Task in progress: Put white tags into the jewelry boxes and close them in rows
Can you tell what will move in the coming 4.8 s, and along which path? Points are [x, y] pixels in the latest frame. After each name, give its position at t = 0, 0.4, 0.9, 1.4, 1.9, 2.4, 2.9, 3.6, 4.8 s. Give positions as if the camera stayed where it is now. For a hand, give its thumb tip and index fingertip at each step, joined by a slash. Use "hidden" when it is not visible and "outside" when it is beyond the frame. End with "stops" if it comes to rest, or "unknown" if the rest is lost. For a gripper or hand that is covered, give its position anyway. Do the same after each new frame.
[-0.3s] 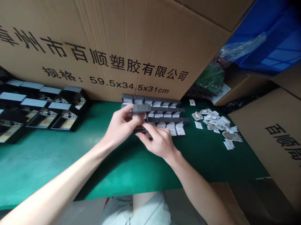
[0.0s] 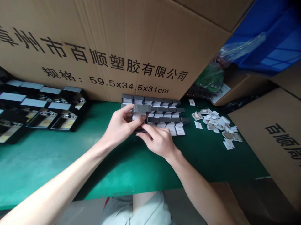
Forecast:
dark gray hinged jewelry box: [141, 118] [141, 119] [141, 119] [142, 116] [142, 116] [137, 115] [129, 114] [128, 114] hidden
small bunch of white tags: [198, 116] [198, 116] [198, 116] [198, 116] [198, 116] [198, 116] [198, 116] [194, 116] [156, 116]
left hand: [148, 119]/[145, 112] [149, 118]/[145, 112] [148, 117]/[145, 112] [144, 114]/[146, 108] [141, 115]/[143, 107] [136, 111]/[138, 107] [124, 110]/[131, 107] [123, 111]/[131, 103] unknown
right hand: [138, 134]/[140, 128] [138, 134]/[140, 128] [138, 133]/[140, 128] [142, 132]/[142, 125] [140, 132]/[140, 122] [142, 135]/[140, 121] [211, 107]/[202, 106] [192, 117]/[193, 112] [168, 115]/[170, 111]

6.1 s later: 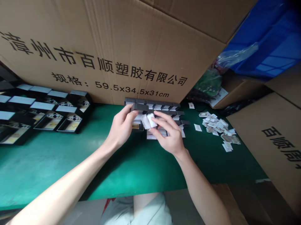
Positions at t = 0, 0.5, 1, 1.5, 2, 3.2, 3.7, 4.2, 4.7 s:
dark gray hinged jewelry box: [139, 117] [142, 119] [142, 119] [142, 119] [146, 116] [152, 120] stops
small bunch of white tags: [149, 121] [149, 124] [148, 125] [149, 126] [154, 122] [157, 128] [158, 129] [158, 129] [155, 127]
left hand: [136, 111]/[141, 112] [139, 111]/[142, 106] [139, 111]/[141, 103] [140, 111]/[143, 104] [141, 111]/[145, 104] [149, 123]/[150, 109] stops
right hand: [152, 129]/[150, 120] [152, 132]/[147, 124] [151, 132]/[145, 128] [150, 133]/[147, 129] [154, 128]/[156, 123] [155, 131]/[156, 124] [154, 129]/[155, 128] [154, 130]/[154, 127] [151, 131]/[153, 125]

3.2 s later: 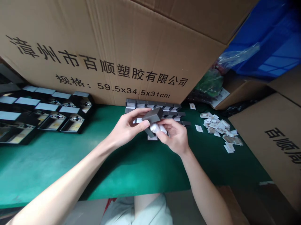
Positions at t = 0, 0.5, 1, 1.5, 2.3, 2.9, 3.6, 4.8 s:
small bunch of white tags: [158, 129] [159, 129] [159, 129] [156, 128] [149, 127] [152, 120] [151, 122] [149, 120]
left hand: [150, 123]/[151, 110] [152, 126]/[152, 111] [151, 124]/[151, 112] [152, 123]/[152, 111] [146, 116]/[151, 110] [149, 123]/[149, 103] [150, 130]/[152, 105] [146, 127]/[151, 105]

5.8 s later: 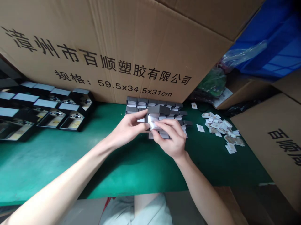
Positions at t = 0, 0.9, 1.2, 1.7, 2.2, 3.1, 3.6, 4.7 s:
left hand: [153, 125]/[156, 114] [157, 134]/[157, 109] [155, 131]/[157, 114] [153, 131]/[157, 113] [151, 131]/[155, 106] [153, 126]/[158, 115] [149, 126]/[157, 109] [153, 127]/[159, 113]
right hand: [155, 129]/[154, 124] [157, 130]/[155, 125] [160, 129]/[155, 122] [157, 130]/[154, 127] [157, 131]/[152, 127] [154, 131]/[151, 129] [155, 131]/[150, 129] [159, 129]/[155, 123]

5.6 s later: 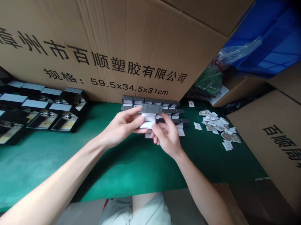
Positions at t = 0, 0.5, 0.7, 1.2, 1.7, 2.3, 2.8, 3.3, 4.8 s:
dark gray hinged jewelry box: [150, 117] [149, 118] [150, 117] [149, 122] [145, 120] [143, 115] [144, 112] stops
small bunch of white tags: [148, 122] [148, 122] [149, 120] [148, 127] [145, 125] [143, 120] [144, 117] stops
single white tag: [198, 126] [198, 126] [198, 126] [198, 126] [198, 126] [194, 131] [192, 134] [197, 124] [161, 108]
left hand: [146, 120]/[151, 112] [147, 129]/[151, 116] [147, 126]/[151, 117] [146, 122]/[149, 118] [148, 121]/[147, 116] [145, 114]/[145, 114] [141, 113]/[140, 106] [147, 125]/[143, 105] [150, 123]/[140, 104]
right hand: [152, 125]/[153, 113] [152, 127]/[152, 113] [152, 126]/[152, 114] [154, 124]/[151, 118] [155, 125]/[152, 114] [199, 108]/[197, 104] [194, 132]/[191, 129] [197, 124]/[195, 120] [161, 115]/[173, 102]

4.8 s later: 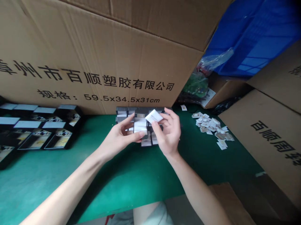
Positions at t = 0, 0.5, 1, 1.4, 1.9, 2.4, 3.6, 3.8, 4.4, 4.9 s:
dark gray hinged jewelry box: [141, 121] [141, 124] [144, 127] [142, 128] [141, 132] [145, 137] [140, 140] [132, 149] [130, 142] [135, 140]
single white tag: [154, 117] [142, 127] [142, 129] [141, 133] [139, 139] [145, 143] [139, 146] [131, 155] [132, 147] [136, 143]
left hand: [144, 132]/[135, 113] [145, 136]/[137, 114] [146, 138]/[140, 113] [142, 127]/[141, 119] [140, 126]/[142, 122] [144, 131]/[143, 126] [132, 132]/[137, 129] [131, 162]/[130, 134] [135, 153]/[125, 135] [141, 150]/[131, 134]
right hand: [154, 123]/[164, 110] [148, 130]/[142, 126] [148, 129]/[140, 125] [150, 130]/[142, 124] [147, 129]/[145, 118] [150, 129]/[147, 119] [141, 133]/[140, 127] [134, 141]/[132, 135] [152, 129]/[153, 114] [165, 121]/[161, 112]

